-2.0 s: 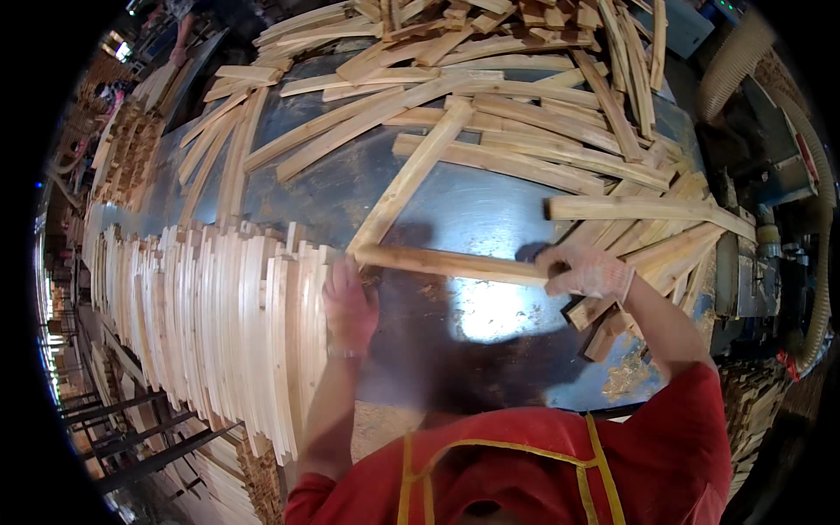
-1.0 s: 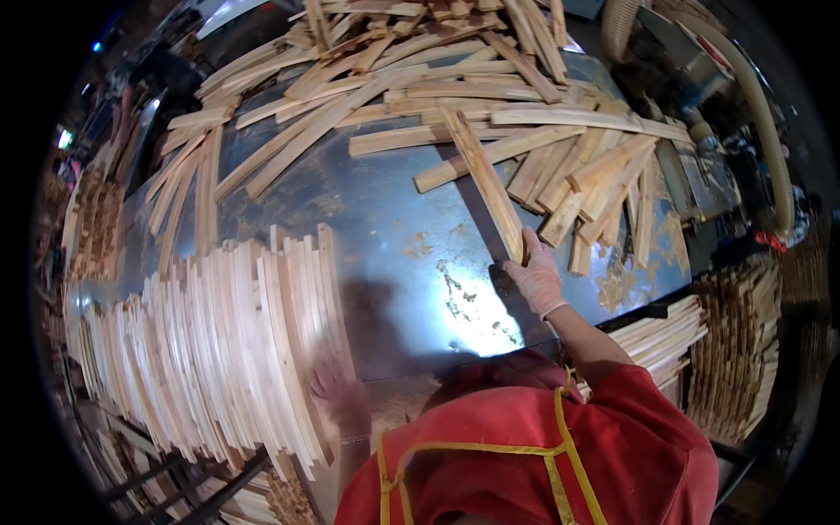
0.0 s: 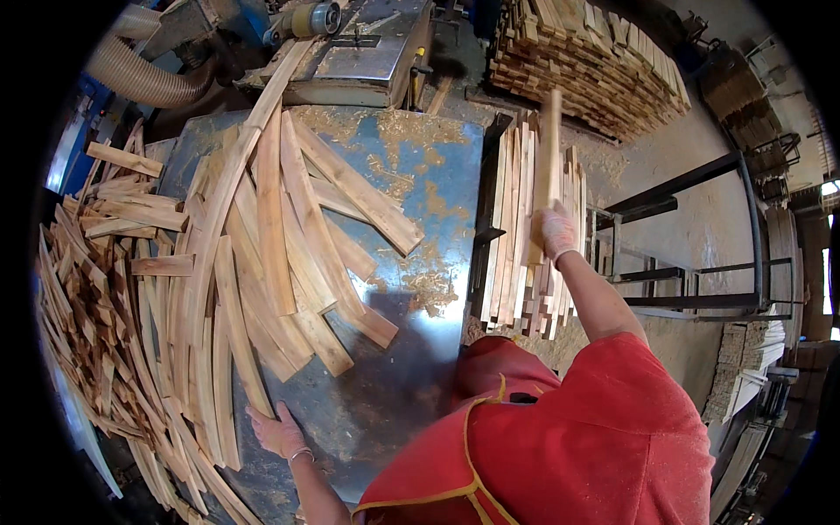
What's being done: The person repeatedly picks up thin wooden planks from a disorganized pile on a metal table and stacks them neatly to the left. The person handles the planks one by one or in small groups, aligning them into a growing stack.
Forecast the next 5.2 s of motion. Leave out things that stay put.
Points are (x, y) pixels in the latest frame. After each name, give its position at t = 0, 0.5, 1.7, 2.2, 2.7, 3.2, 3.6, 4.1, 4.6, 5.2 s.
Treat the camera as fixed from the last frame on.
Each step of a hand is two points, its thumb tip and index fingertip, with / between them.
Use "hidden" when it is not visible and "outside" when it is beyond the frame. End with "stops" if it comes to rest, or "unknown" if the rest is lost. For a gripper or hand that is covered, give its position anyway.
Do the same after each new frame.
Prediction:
wooden plank with dark edge: (547, 173) (514, 178) hidden hidden hidden hidden hidden hidden hidden hidden
pale wooden plank: (239, 328) (265, 360) (297, 469) (351, 503) (369, 524) (362, 520) (362, 520) hidden hidden hidden
pale wooden plank: (234, 171) (234, 171) (310, 343) (339, 397) (367, 509) (369, 512) (369, 512) hidden hidden hidden
pale wooden plank: hidden hidden (244, 441) (244, 441) (244, 441) (244, 441) (266, 450) (364, 520) (364, 513) (364, 513)
pale wooden plank: hidden hidden hidden (219, 182) (219, 182) (220, 291) (251, 441) (364, 513) (364, 503) (364, 503)
pale wooden plank: hidden hidden hidden hidden hidden hidden (197, 483) (197, 483) (228, 386) (218, 485)
pale wooden plank: hidden hidden (209, 405) (209, 405) (209, 405) (209, 405) (209, 405) (209, 405) (209, 405) (228, 450)
left hand: (279, 404)/(245, 407) (323, 425)/(321, 427) (371, 458)/(336, 475) (411, 499)/(383, 506) (410, 500)/(385, 513) (421, 505)/(399, 516) (412, 509)/(396, 515) (410, 493)/(380, 504) (411, 498)/(385, 505) (399, 503)/(387, 506)
right hand: (541, 210)/(541, 205) (510, 183)/(518, 162) (290, 399)/(264, 374) (304, 407)/(275, 375) (359, 494)/(333, 484) (246, 280)/(223, 273) (277, 403)/(246, 397) (382, 500)/(372, 483) (255, 312)/(233, 310) (257, 415)/(221, 393)

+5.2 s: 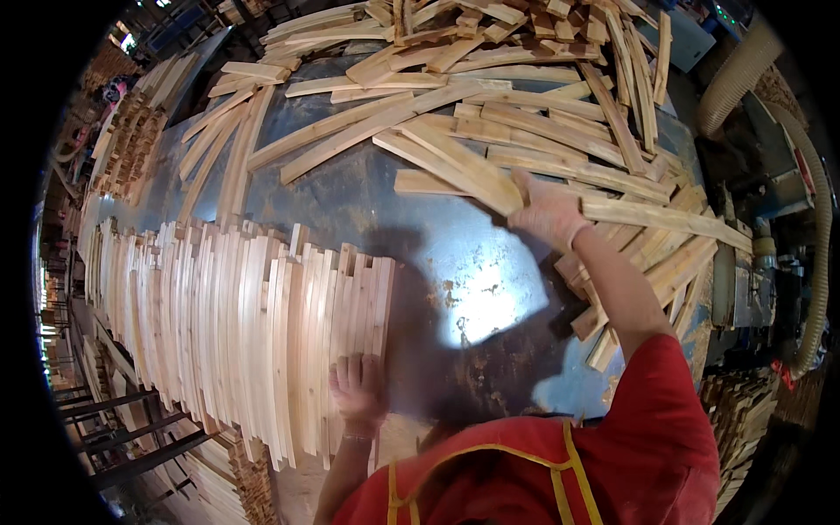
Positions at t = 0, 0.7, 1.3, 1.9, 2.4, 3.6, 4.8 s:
pale wooden plank: (462, 163) (391, 348) (389, 345) hidden hidden hidden hidden
pale wooden plank: (438, 163) (382, 315) (382, 318) hidden hidden hidden hidden
pale wooden plank: (659, 218) (659, 218) (557, 186) (457, 328) (397, 347) hidden hidden
pale wooden plank: hidden (706, 230) (569, 171) (473, 340) (417, 348) hidden hidden
pale wooden plank: (479, 188) (479, 188) (479, 188) (479, 188) (479, 188) (428, 361) hidden
pale wooden plank: hidden hidden (717, 236) (717, 236) (717, 236) (482, 425) hidden
pale wooden plank: hidden hidden hidden hidden hidden (738, 256) (673, 208)
left hand: (378, 373)/(369, 358) (399, 365)/(382, 333) (390, 373)/(379, 350) (400, 369)/(381, 339) (412, 383)/(400, 350) (432, 376)/(418, 339) (419, 374)/(417, 353)
right hand: (511, 223)/(516, 172) (494, 305)/(492, 283) (601, 210)/(596, 172) (437, 338)/(462, 304) (610, 233)/(621, 206) (435, 426)/(440, 406) (702, 234)/(704, 210)

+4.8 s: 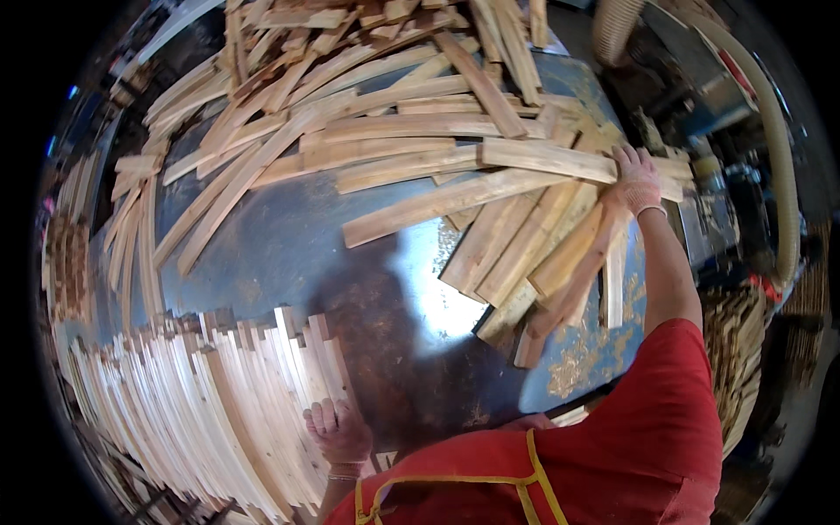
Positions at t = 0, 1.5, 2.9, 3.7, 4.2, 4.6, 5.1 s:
pale wooden plank: (449, 199) (391, 379) (369, 373) (369, 373) hidden hidden hidden
pale wooden plank: (577, 163) (385, 407) (373, 353) (373, 353) (373, 353) hidden hidden
pale wooden plank: hidden hidden (340, 463) (469, 197) (437, 344) (394, 384) (426, 356)
tan wooden plank: hidden hidden (297, 505) (229, 470) stops
bundle of pale planks: hidden hidden hidden (355, 388) (355, 388) (355, 388) (379, 384)
left hand: (353, 415)/(340, 399) (369, 499)/(355, 491) (317, 514)/(303, 505) (409, 446)/(377, 418) (389, 442)/(367, 423) (338, 502)/(336, 500) (359, 457)/(363, 454)
right hand: (626, 178)/(622, 151) (385, 437)/(391, 400) (362, 523)/(328, 505) (467, 210)/(451, 176) (424, 324)/(439, 316) (401, 392)/(411, 357) (404, 357)/(421, 320)

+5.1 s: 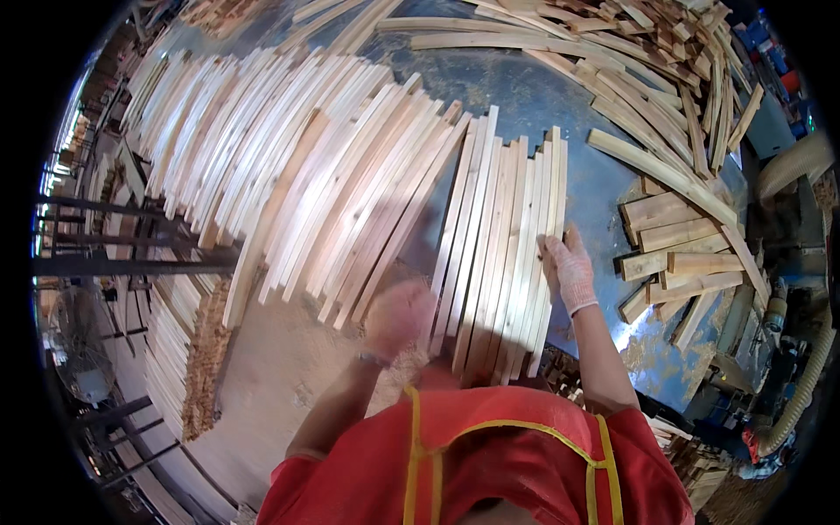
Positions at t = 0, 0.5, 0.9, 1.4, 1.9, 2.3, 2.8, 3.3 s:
pale wooden plank: (553, 256) (609, 205) hidden hidden hidden hidden hidden hidden
bundle of pale planks: (499, 249) (553, 181) (632, 166) (481, 245) (465, 244) stops
yellowish wooden plank: hidden hidden hidden (453, 241) (453, 241) (442, 231) (444, 234) (538, 243)
left hand: (438, 293)/(426, 302) (529, 193)/(485, 151) (530, 178)/(499, 110) (409, 246)/(417, 234) (395, 337)/(387, 327) (393, 320)/(412, 326) (388, 352)/(392, 330) (405, 324)/(424, 319)
right hand: (548, 237)/(566, 227) (595, 183)/(598, 171) (632, 211)/(654, 186) (528, 289)/(537, 265) (492, 266)/(519, 257) (501, 272)/(520, 248) (417, 229)/(455, 202) (513, 275)/(538, 241)

